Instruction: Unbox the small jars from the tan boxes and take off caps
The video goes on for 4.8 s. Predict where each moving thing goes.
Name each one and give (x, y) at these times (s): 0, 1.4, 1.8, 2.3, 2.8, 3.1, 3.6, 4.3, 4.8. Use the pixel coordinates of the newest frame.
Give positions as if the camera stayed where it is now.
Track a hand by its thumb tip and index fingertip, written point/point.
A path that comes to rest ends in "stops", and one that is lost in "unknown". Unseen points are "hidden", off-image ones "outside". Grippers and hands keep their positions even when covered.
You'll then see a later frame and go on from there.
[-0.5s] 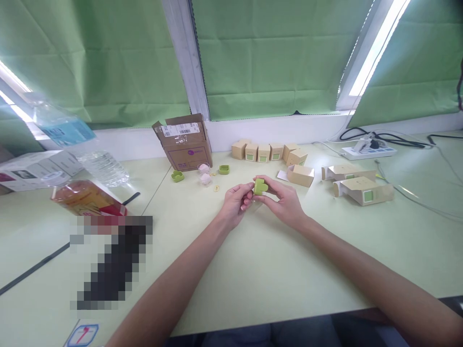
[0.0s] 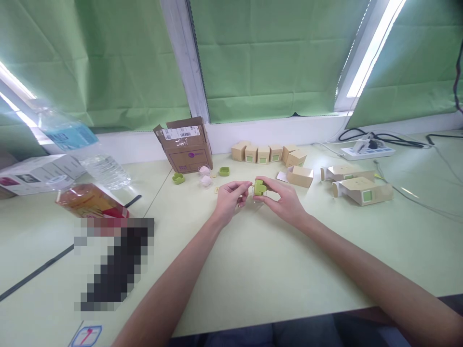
green jar cap: (259, 188) (260, 187) (261, 185) (252, 184) (227, 180) (256, 189) (228, 181) stops
small pale jar: hidden hidden hidden (262, 192) (260, 192) hidden hidden hidden (219, 186)
tan box with green label: (300, 176) (300, 176) (300, 176) (300, 176) (300, 176) (300, 176) (300, 176) (284, 173) (260, 185)
left hand: (252, 183)/(251, 188) (255, 181)/(254, 198) (264, 188)/(262, 192) (259, 190)/(252, 181) (234, 177)/(230, 175) (258, 194)/(258, 184) (230, 186)/(230, 177) (244, 189)/(247, 185) (267, 199)/(260, 176)
right hand: (257, 196)/(255, 180) (259, 196)/(256, 180) (260, 194)/(257, 176) (258, 195)/(256, 179) (256, 202)/(260, 182) (259, 197)/(258, 179) (276, 182)/(270, 179) (277, 175)/(280, 165) (264, 180)/(253, 185)

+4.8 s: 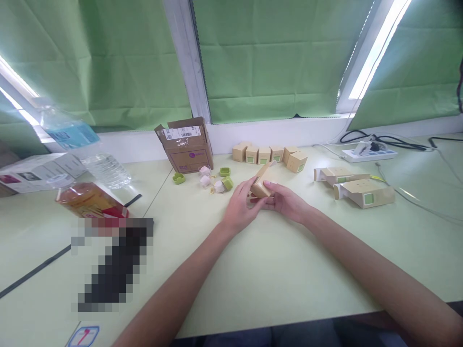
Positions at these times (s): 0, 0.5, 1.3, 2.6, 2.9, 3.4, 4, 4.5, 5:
tan box with green label: (260, 186) (263, 194) (267, 195) (264, 199) (262, 199) (262, 199) (265, 199) (271, 194) (269, 195)
left hand: (268, 200)/(260, 178) (252, 202)/(264, 187) (264, 197)/(260, 186) (264, 203)/(259, 189) (258, 204)/(260, 189) (260, 202)/(261, 188) (259, 204)/(262, 187) (255, 196)/(264, 189) (264, 207)/(264, 190)
right hand: (265, 182)/(253, 187) (268, 186)/(286, 157) (261, 199)/(261, 189) (259, 201)/(257, 193) (258, 204)/(256, 195) (258, 203)/(258, 195) (261, 203)/(260, 195) (263, 203)/(265, 188) (264, 206)/(258, 188)

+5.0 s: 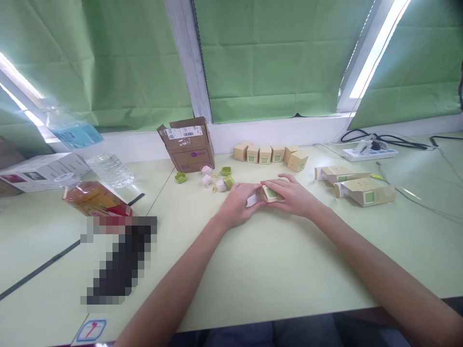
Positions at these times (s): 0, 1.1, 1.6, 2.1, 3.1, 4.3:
tan box with green label: (271, 193) (266, 196) (263, 193) (263, 190) (262, 186) (346, 167)
left hand: (265, 205)/(266, 188) (254, 197)/(263, 194) (265, 207)/(260, 189) (260, 194)/(254, 191) (261, 188)/(257, 195) (237, 187)/(237, 179)
right hand: (265, 204)/(260, 187) (265, 203)/(259, 189) (265, 199)/(263, 195) (265, 192)/(269, 196) (267, 184)/(267, 187) (297, 174)/(292, 171)

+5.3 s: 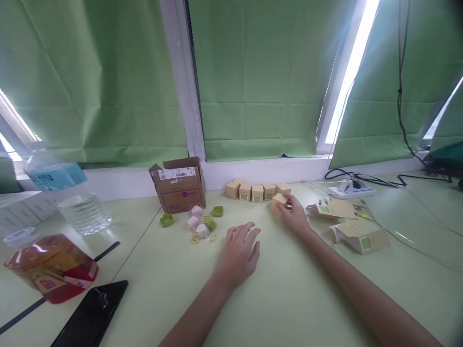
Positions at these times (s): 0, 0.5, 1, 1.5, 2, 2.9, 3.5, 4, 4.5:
tan box with green label: (279, 203) (268, 223) (255, 231) (258, 237) (256, 239) (255, 240) (264, 236) stops
left hand: (256, 243)/(262, 233) (263, 253)/(269, 225) (251, 238)/(250, 216) (256, 242)/(256, 226) (255, 243)/(253, 229) (244, 242)/(250, 226) (248, 240)/(256, 232) (253, 242)/(254, 245) (250, 240)/(252, 230)
right hand: (279, 204)/(282, 195) (276, 223)/(271, 212) (251, 242)/(255, 223) (266, 242)/(255, 223) (266, 244)/(247, 229) (261, 245)/(244, 230) (266, 242)/(254, 225) (266, 244)/(252, 230) (265, 242)/(254, 225)

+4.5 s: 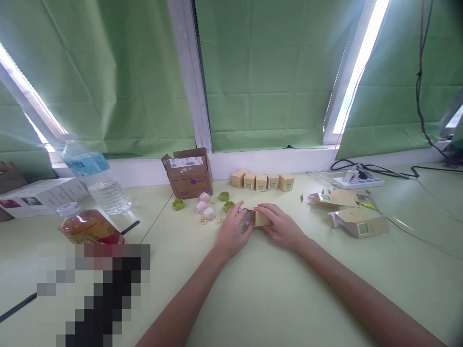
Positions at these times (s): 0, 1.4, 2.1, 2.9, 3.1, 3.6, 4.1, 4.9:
tan box with green label: (261, 218) (268, 206) (261, 209) (256, 209) (256, 207) (255, 206) (262, 203) (270, 203)
left hand: (251, 222)/(253, 214) (247, 217)/(248, 210) (259, 223)/(253, 209) (255, 224)/(246, 223) (255, 222)/(245, 223) (257, 222)/(245, 223) (252, 223)/(254, 223) (261, 220)/(259, 206)
right hand: (264, 225)/(254, 210) (271, 204)/(274, 199) (269, 206)/(260, 202) (261, 213)/(262, 206) stops

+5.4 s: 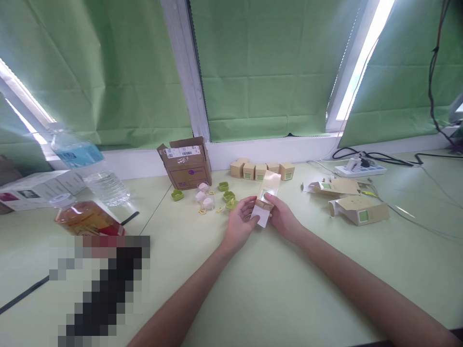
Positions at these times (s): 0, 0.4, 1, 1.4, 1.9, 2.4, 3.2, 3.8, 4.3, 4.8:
tan box with green label: (267, 194) (265, 191) (263, 194) (263, 193) (262, 196) (261, 200) (261, 206) (265, 195) (266, 195) (270, 199)
left hand: (261, 217)/(257, 199) (267, 218)/(257, 196) (259, 210)/(261, 217) (261, 211)/(264, 209) (266, 214)/(262, 207) (260, 216)/(252, 196) (252, 213)/(258, 197) (263, 213)/(259, 206) (260, 210)/(254, 210) (262, 213)/(251, 201)
right hand: (266, 192)/(260, 198) (264, 195)/(266, 193) (261, 199)/(255, 200) (259, 204)/(255, 201) (263, 198)/(257, 201) (265, 207)/(265, 192) (264, 213)/(271, 212) (272, 190)/(273, 197) (269, 195)/(270, 195) (270, 201)/(266, 196)

